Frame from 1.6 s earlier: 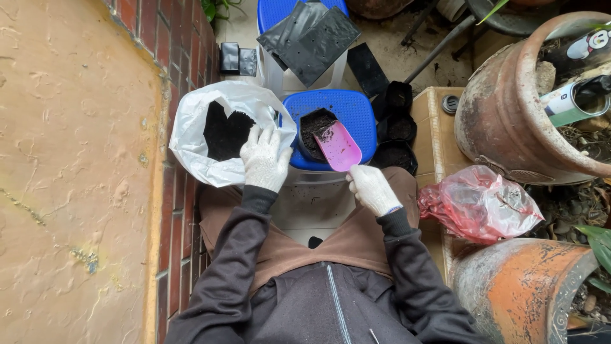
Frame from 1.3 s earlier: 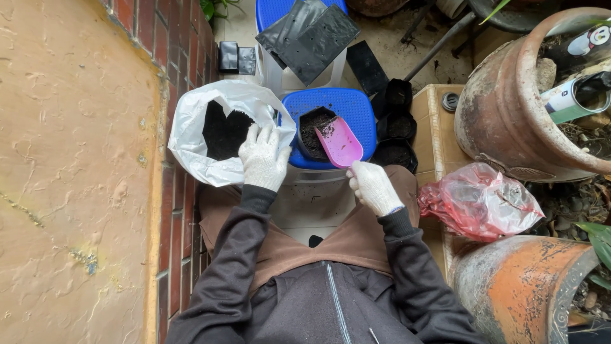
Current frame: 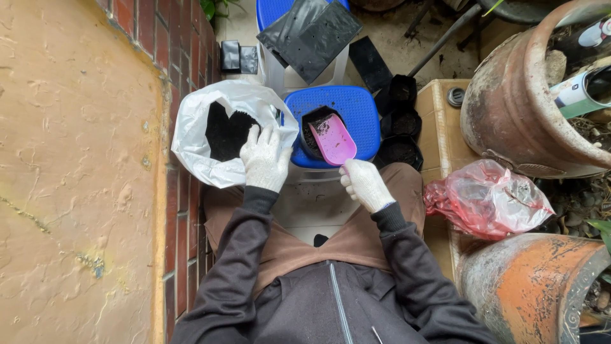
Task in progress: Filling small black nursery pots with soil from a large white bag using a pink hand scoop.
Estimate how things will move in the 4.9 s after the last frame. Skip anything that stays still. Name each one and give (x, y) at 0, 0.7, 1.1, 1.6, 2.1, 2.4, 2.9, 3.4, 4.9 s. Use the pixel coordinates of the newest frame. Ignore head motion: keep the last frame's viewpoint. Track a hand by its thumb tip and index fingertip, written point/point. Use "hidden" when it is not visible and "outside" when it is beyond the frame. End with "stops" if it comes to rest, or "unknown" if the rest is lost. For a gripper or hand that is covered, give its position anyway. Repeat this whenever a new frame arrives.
pink hand scoop: (334, 140) (328, 134) (330, 132) (329, 138) (328, 140) (328, 147) (331, 152) (340, 151) (343, 148)
right hand: (343, 161)/(344, 169) (339, 155)/(339, 164) (343, 152)/(342, 162) (341, 160)/(338, 170) (341, 161)/(340, 173) (340, 168)/(340, 180) (344, 172)/(345, 186) (352, 169)/(355, 182) (355, 172)/(356, 183)

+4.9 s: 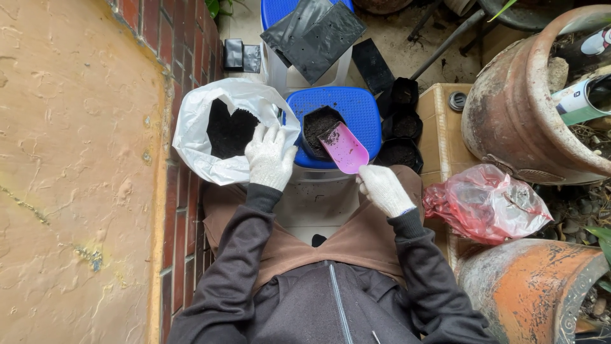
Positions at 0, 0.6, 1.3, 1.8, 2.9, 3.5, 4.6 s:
left hand: (297, 146)/(286, 134) (296, 148)/(287, 137) (298, 147)/(288, 135) (310, 120)/(301, 118) (303, 124)/(301, 130) (313, 113)/(312, 119) (322, 114)/(320, 117)
right hand: (356, 173)/(357, 184) (350, 171)/(350, 185) (349, 161)/(349, 174) (350, 164)/(350, 177) (355, 161)/(354, 177) (354, 157)/(351, 172) (345, 158)/(338, 173)

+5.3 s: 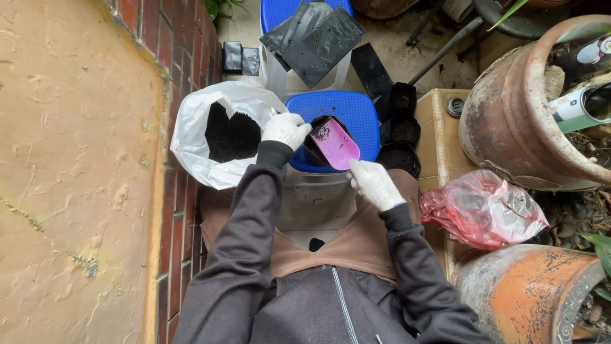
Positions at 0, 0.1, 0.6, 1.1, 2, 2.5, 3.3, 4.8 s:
left hand: (307, 127)/(303, 130) (306, 127)/(305, 131) (305, 124)/(303, 128) (302, 142)/(300, 146) (300, 132)/(299, 136) (301, 128)/(300, 132) (298, 121)/(296, 126) (302, 119)/(299, 125)
right hand: (348, 161)/(347, 178) (346, 164)/(347, 178) (349, 162)/(352, 177) (358, 160)/(361, 175) (352, 159)/(360, 174) (351, 152)/(361, 168) (358, 168)/(350, 158) (341, 167)/(347, 170)

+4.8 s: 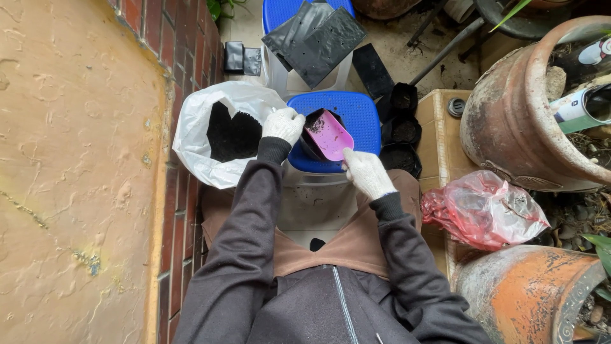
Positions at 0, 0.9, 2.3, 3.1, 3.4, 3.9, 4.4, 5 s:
pink hand scoop: (330, 137) (332, 136) (334, 144) (343, 142) stops
left hand: (303, 118)/(300, 124) (309, 113)/(306, 116) (317, 112)/(316, 109) (306, 111)/(305, 117) (298, 120)/(298, 127) (316, 113)/(310, 112) (300, 119)/(299, 124) (308, 119)/(301, 122)
right hand: (342, 166)/(347, 169) (345, 153)/(346, 169) (341, 164)/(340, 181) (355, 157)/(352, 176) (356, 154)/(353, 174) (354, 153)/(351, 171) (354, 154)/(355, 173) (351, 158)/(353, 175)

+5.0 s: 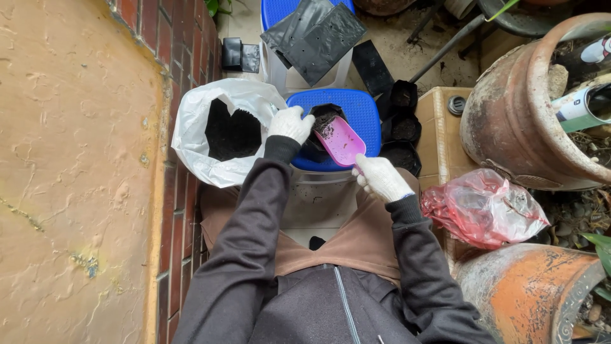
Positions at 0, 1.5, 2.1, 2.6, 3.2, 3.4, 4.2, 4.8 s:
pink hand scoop: (341, 141) (335, 134) (336, 133) (345, 133) (297, 129) (270, 138) (255, 144) (258, 144)
left hand: (309, 118)/(302, 121) (305, 109)/(304, 118) (306, 116)/(306, 121) (299, 131)/(289, 122) (258, 150)/(241, 136) (250, 154)/(233, 139) (240, 162)/(222, 148) (241, 162)/(223, 149)
right hand: (353, 158)/(354, 175) (349, 149)/(345, 167) (352, 147)/(350, 166) (362, 145)/(364, 165) (314, 148)/(315, 160) (288, 155)/(291, 167) (269, 161)/(279, 160) (274, 149)/(273, 148)

